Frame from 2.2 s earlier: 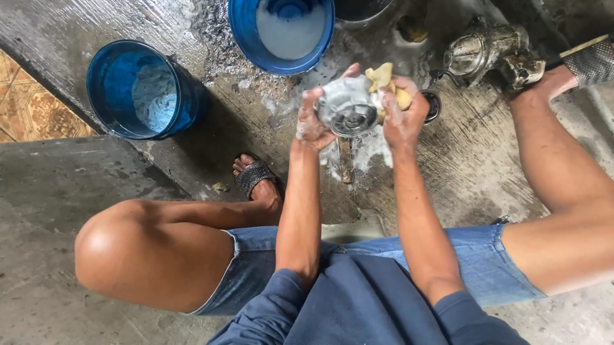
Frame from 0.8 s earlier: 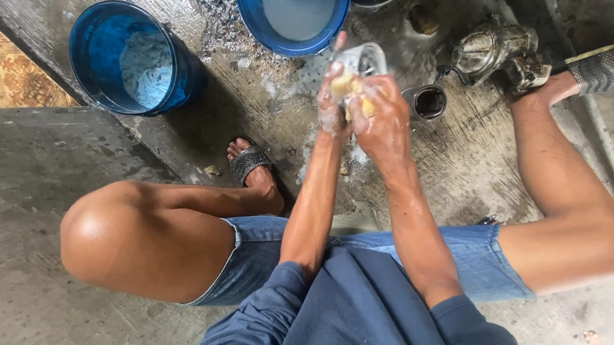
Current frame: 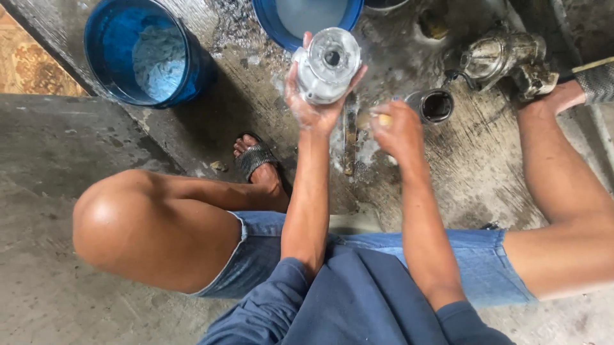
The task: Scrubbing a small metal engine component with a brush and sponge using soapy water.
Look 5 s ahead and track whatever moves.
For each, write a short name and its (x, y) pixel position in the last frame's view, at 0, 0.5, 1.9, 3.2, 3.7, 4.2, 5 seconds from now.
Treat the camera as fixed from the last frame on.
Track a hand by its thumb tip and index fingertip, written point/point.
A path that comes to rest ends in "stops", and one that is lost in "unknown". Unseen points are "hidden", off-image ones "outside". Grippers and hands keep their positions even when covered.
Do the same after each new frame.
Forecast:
round silver metal engine housing: (327, 65) (347, 80) (363, 111) (358, 111) (367, 111) (370, 114) (369, 100)
yellow sponge: (383, 120) (409, 99) (400, 102) (377, 123) (422, 96) (396, 98) (400, 125)
left hand: (296, 68)/(308, 37) (331, 84)/(340, 38) (366, 105)/(371, 84) (345, 91)/(356, 75) (343, 92)/(367, 69) (363, 100)/(376, 65) (359, 88)/(360, 59)
right hand: (371, 121)/(372, 113) (414, 90)/(426, 72) (410, 101)/(410, 93) (385, 141)/(374, 127) (429, 105)/(420, 100) (404, 117)/(391, 96) (409, 118)/(403, 100)

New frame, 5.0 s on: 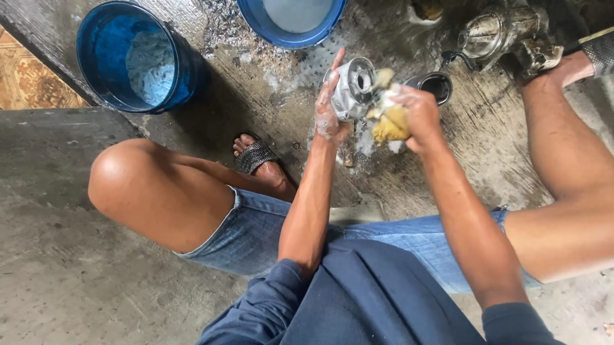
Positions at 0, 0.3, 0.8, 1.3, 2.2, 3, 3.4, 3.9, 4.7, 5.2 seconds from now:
round silver metal engine housing: (353, 88) (345, 86) (332, 92) (329, 92) (330, 95) (325, 98) (324, 99) (334, 98) (342, 97) (341, 87)
yellow sponge: (388, 111) (395, 100) (404, 74) outside outside (404, 53) outside outside (396, 47) (384, 69)
left hand: (340, 77)/(340, 48) (322, 78)/(331, 47) (307, 77)/(318, 63) (305, 80)/(316, 68) (304, 73)/(315, 66) (298, 79)/(308, 71) (300, 86)/(311, 71) (309, 85)/(325, 70) (317, 79)/(330, 68) (320, 75)/(330, 55)
right hand: (395, 104)/(389, 86) (406, 85)/(400, 81) (415, 57)/(415, 48) outside (411, 11)/(416, 7) (410, 46)/(415, 38) outside outside (414, 33)/(406, 36) (389, 61)/(396, 30)

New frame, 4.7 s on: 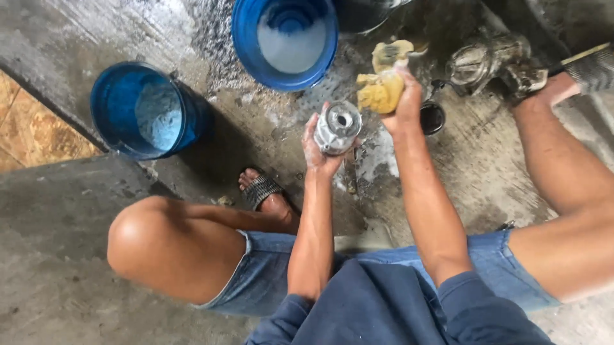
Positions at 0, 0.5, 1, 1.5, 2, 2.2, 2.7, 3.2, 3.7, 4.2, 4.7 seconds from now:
yellow sponge: (385, 80) (375, 103) (384, 96) (399, 111) (362, 107) (361, 112) (371, 125) (368, 133) (377, 120) (368, 133) (362, 109)
left hand: (312, 113)/(324, 101) (314, 113)/(323, 92) (306, 111)/(323, 89) (312, 116)/(336, 88) (341, 112)/(339, 89) (342, 113)/(343, 89) (322, 108)/(328, 89) (330, 110)/(333, 85) (327, 109)/(330, 83) (327, 110)/(331, 86) (345, 113)/(342, 86)
right hand: (401, 67)/(393, 69) (378, 97)/(383, 67) (382, 108)/(396, 73) (386, 115)/(399, 95) (358, 115)/(365, 96) (360, 122)/(364, 102) (370, 131)/(364, 113) (365, 134)/(360, 124) (369, 120)/(367, 113) (362, 132)/(359, 122) (357, 111)/(358, 103)

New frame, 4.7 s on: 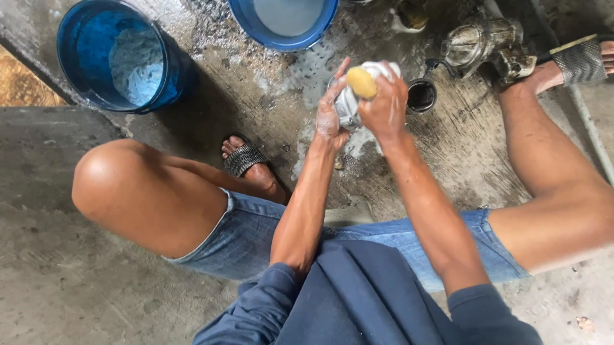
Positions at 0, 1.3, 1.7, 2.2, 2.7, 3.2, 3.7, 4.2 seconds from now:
round silver metal engine housing: (348, 104) (347, 99) (345, 90) (338, 85) (337, 78) (338, 74) (335, 65) (339, 71)
yellow sponge: (365, 81) (359, 62) (399, 56) (369, 65) (400, 59) (371, 81) (403, 93) (402, 69)
left hand: (348, 82)/(346, 56) (336, 79)/(340, 64) (324, 78)/(334, 66) (322, 78)/(338, 47) (320, 74)/(329, 37) (340, 68)/(335, 29) (311, 67)/(328, 41) (315, 63)/(332, 28)
right hand: (359, 84)/(362, 75) (358, 63)/(353, 54) (397, 68)/(401, 53) (368, 74)/(366, 58) (388, 68)/(398, 55) (361, 95)/(365, 85) (407, 82)/(397, 79) (390, 70)/(404, 52)

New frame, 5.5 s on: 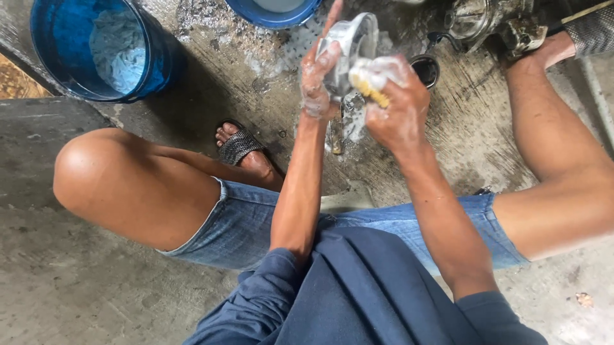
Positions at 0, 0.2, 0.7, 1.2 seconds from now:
round silver metal engine housing: (349, 52) (347, 55) (362, 59) (350, 46)
yellow sponge: (371, 82) (376, 86) (402, 67) (391, 78)
left hand: (339, 54)/(337, 6) (337, 57)/(335, 10) (358, 71)/(355, 17) (338, 51)/(339, 2)
right hand: (374, 85)/(359, 70) (382, 75)/(362, 72) (408, 66)/(401, 54) (396, 80)/(389, 65)

